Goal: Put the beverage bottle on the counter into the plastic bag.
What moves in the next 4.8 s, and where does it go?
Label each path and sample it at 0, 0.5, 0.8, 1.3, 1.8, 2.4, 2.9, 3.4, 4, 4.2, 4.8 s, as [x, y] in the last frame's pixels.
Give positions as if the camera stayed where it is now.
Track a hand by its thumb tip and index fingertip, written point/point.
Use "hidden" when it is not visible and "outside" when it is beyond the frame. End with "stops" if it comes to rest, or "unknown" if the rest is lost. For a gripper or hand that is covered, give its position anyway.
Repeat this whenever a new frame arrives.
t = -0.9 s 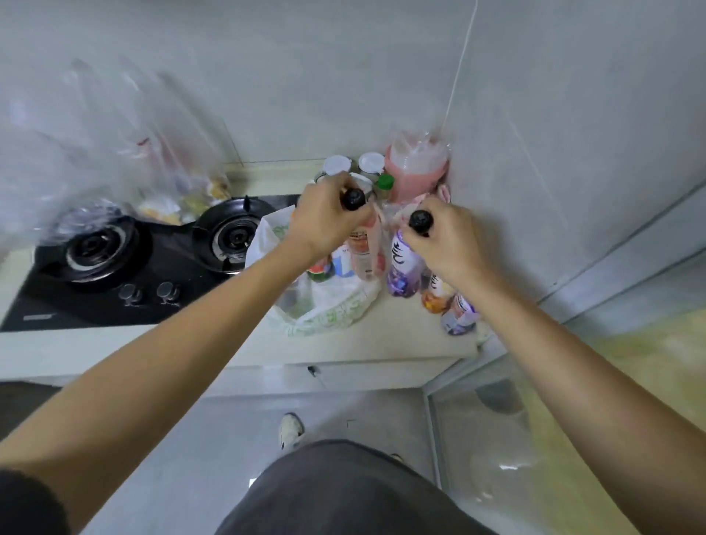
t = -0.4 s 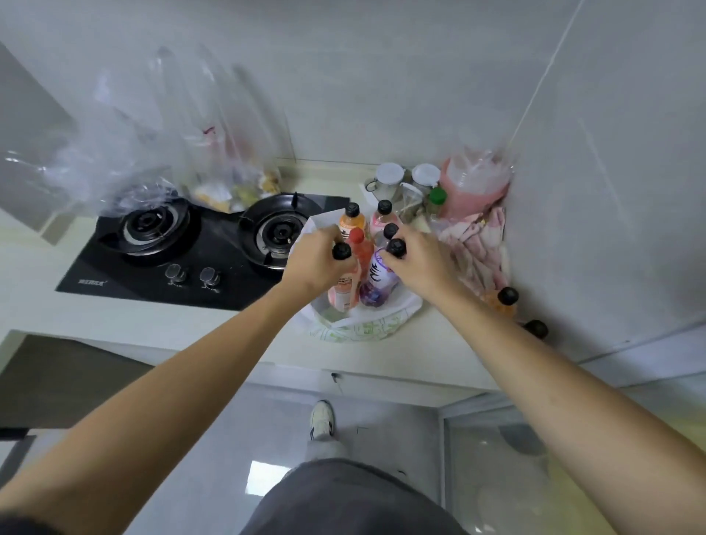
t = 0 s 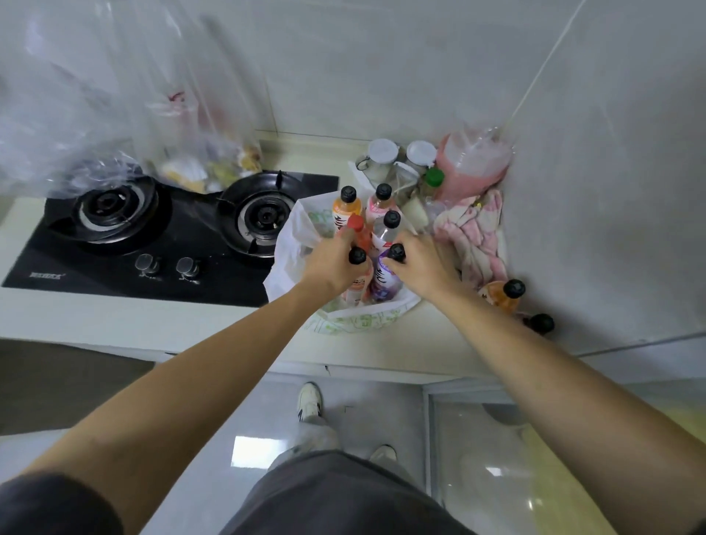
orange drink bottle: [500, 296] [500, 296] [500, 296] [515, 328] [496, 327] [348, 285] [295, 267] [311, 267] [325, 261] [325, 261] [326, 254]
purple drink bottle: [536, 324] [536, 324] [536, 324] [545, 356] [540, 343] [430, 192] [307, 183] [307, 205] [317, 216] stops
left hand: [365, 264]/[357, 249] [372, 261]/[356, 237] [443, 280]/[438, 251] [528, 307]/[527, 292] [499, 299]/[493, 288] [354, 231]/[340, 224] [306, 243]/[294, 239] [321, 258]/[308, 252] [336, 249]/[319, 239] [337, 251]/[321, 238] [302, 252]/[307, 256]
right hand: [386, 258]/[402, 254] [406, 258]/[419, 246] [484, 274]/[494, 263] [534, 341]/[549, 321] [521, 300]/[538, 296] [419, 139]/[425, 127] [305, 160]/[318, 153] [300, 185]/[307, 174] [313, 209]/[316, 196] [321, 207]/[316, 192] [418, 233]/[412, 231]

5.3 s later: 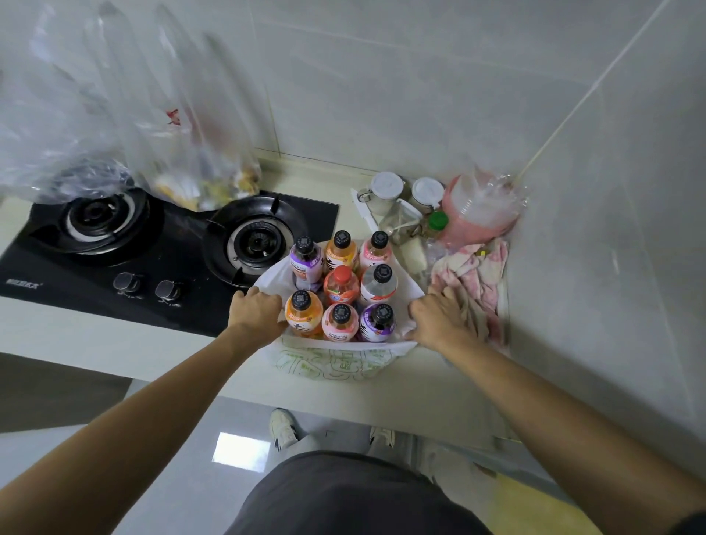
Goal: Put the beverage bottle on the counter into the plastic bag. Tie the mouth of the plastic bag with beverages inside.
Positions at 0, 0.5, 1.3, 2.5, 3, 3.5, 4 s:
white plastic bag with green print: [336, 329] [342, 325] [345, 323] [341, 293] [365, 273] [366, 252] [358, 256]
left hand: [288, 318]/[273, 313] [287, 285]/[275, 298] [272, 217]/[285, 227] [330, 108]/[352, 128] [351, 83]/[372, 102] [352, 76]/[365, 87] [349, 96]/[355, 107]
right hand: [407, 332]/[418, 322] [437, 298]/[418, 288] [427, 263]/[432, 284] [438, 151]/[422, 169] [463, 121]/[445, 138] [453, 113]/[438, 125] [438, 142]/[441, 158]

